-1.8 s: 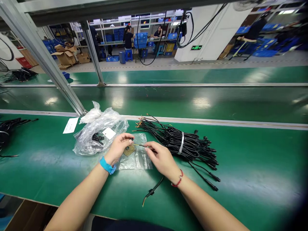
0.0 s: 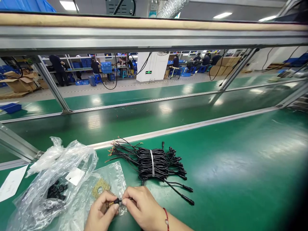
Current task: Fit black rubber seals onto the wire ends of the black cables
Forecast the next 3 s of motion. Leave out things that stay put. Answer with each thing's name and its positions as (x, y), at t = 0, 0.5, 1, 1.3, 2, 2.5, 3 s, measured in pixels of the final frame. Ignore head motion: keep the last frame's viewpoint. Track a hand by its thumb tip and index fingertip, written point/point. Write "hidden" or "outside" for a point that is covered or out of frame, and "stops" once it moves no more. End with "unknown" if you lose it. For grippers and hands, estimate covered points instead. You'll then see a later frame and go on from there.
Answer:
black cable with stripped wire ends: (122, 200) (125, 203) (124, 193) (124, 197) (125, 203) (124, 199) (125, 204)
small black rubber seal: (116, 201) (121, 204) (118, 196) (119, 197) (120, 205) (119, 201) (120, 206)
left hand: (119, 203)/(116, 203) (123, 204)/(121, 212) (118, 200)/(117, 199) (120, 200)/(118, 201) (122, 207)/(121, 211) (119, 204)/(119, 202) (122, 213)/(123, 205)
right hand: (125, 200)/(124, 205) (125, 198)/(126, 206) (124, 194)/(123, 202) (123, 198)/(124, 208) (123, 202)/(125, 212) (123, 199)/(123, 205) (123, 205)/(126, 213)

